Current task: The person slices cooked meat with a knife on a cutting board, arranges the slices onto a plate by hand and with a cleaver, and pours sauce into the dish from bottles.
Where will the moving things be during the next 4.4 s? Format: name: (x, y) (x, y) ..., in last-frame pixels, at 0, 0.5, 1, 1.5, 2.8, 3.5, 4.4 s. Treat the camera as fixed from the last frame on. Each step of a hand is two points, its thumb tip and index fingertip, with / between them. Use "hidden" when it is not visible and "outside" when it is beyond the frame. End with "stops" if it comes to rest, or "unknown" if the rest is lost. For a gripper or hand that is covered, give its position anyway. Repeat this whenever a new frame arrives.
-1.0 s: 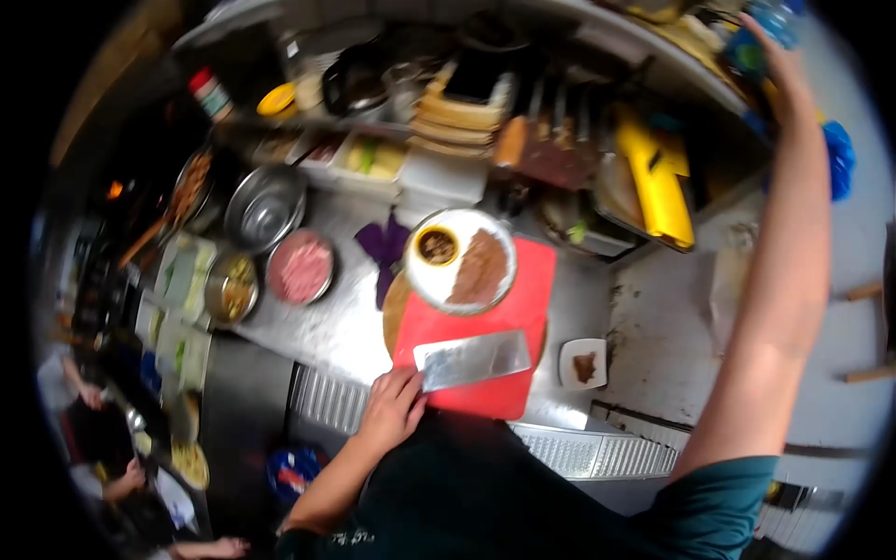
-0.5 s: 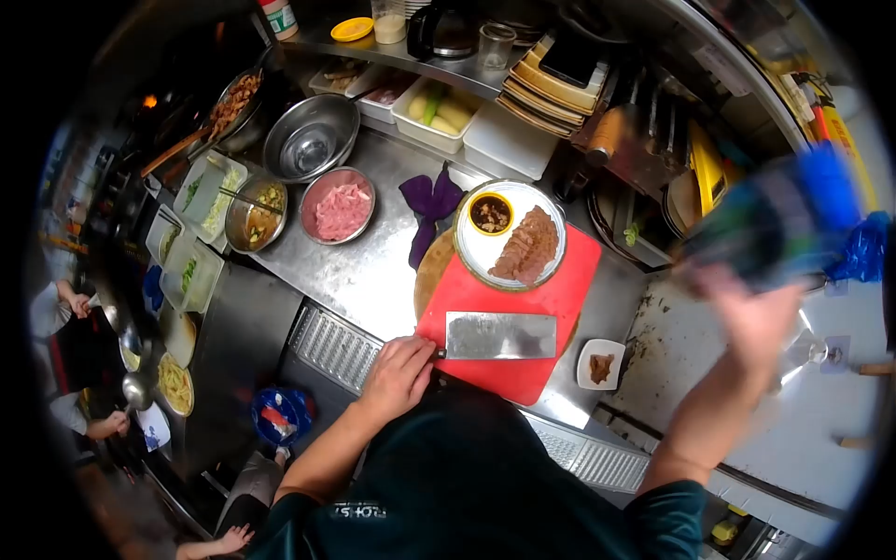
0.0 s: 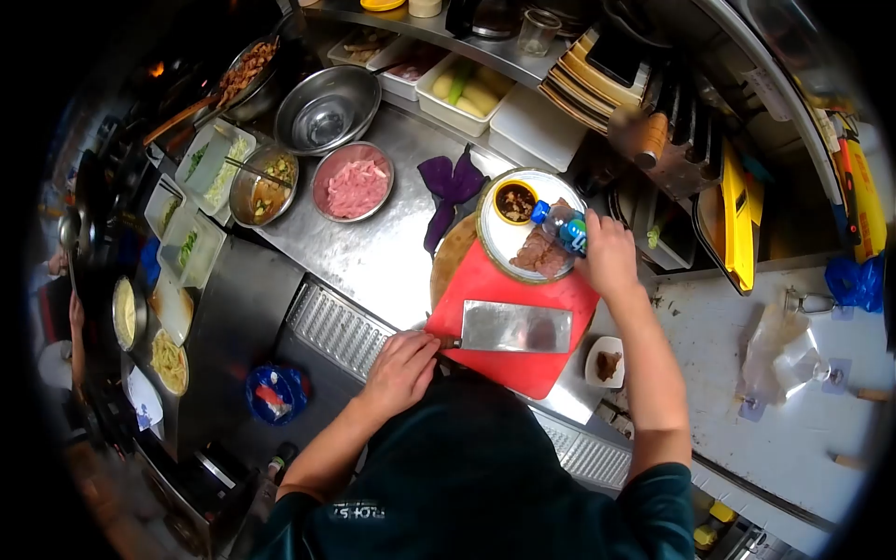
plastic sauce bottle with blue cap and green label: (570, 231) (557, 207) (554, 204) (560, 206) (560, 208) (573, 207) (851, 144)
left hand: (431, 363)/(436, 342) (418, 358)/(420, 337) (423, 357)/(426, 337) (424, 361)/(427, 341) (434, 364)/(439, 345) (444, 369)/(450, 351) (462, 347)/(467, 322)
right hand: (582, 257)/(589, 214) (582, 215)/(577, 185) (575, 215)/(569, 183) (573, 236)/(575, 189) (561, 240)/(576, 194) (557, 238)/(586, 188) unknown

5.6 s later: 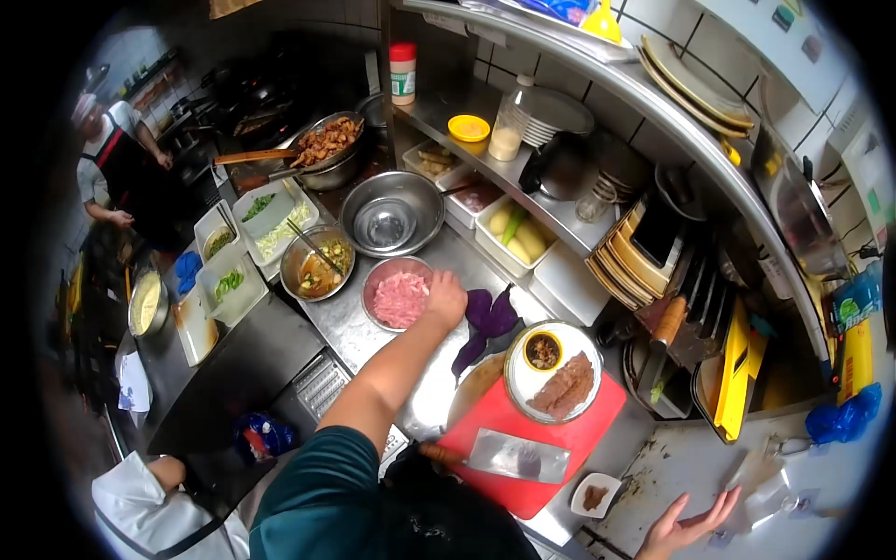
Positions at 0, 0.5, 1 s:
small white paper slip: hidden (447, 250) (404, 263)
left hand: (462, 299)/(456, 296) (428, 266)/(433, 254) (407, 292)/(399, 275)
right hand: (694, 498)/(729, 491) (671, 499)/(708, 490) (663, 511)/(699, 503)

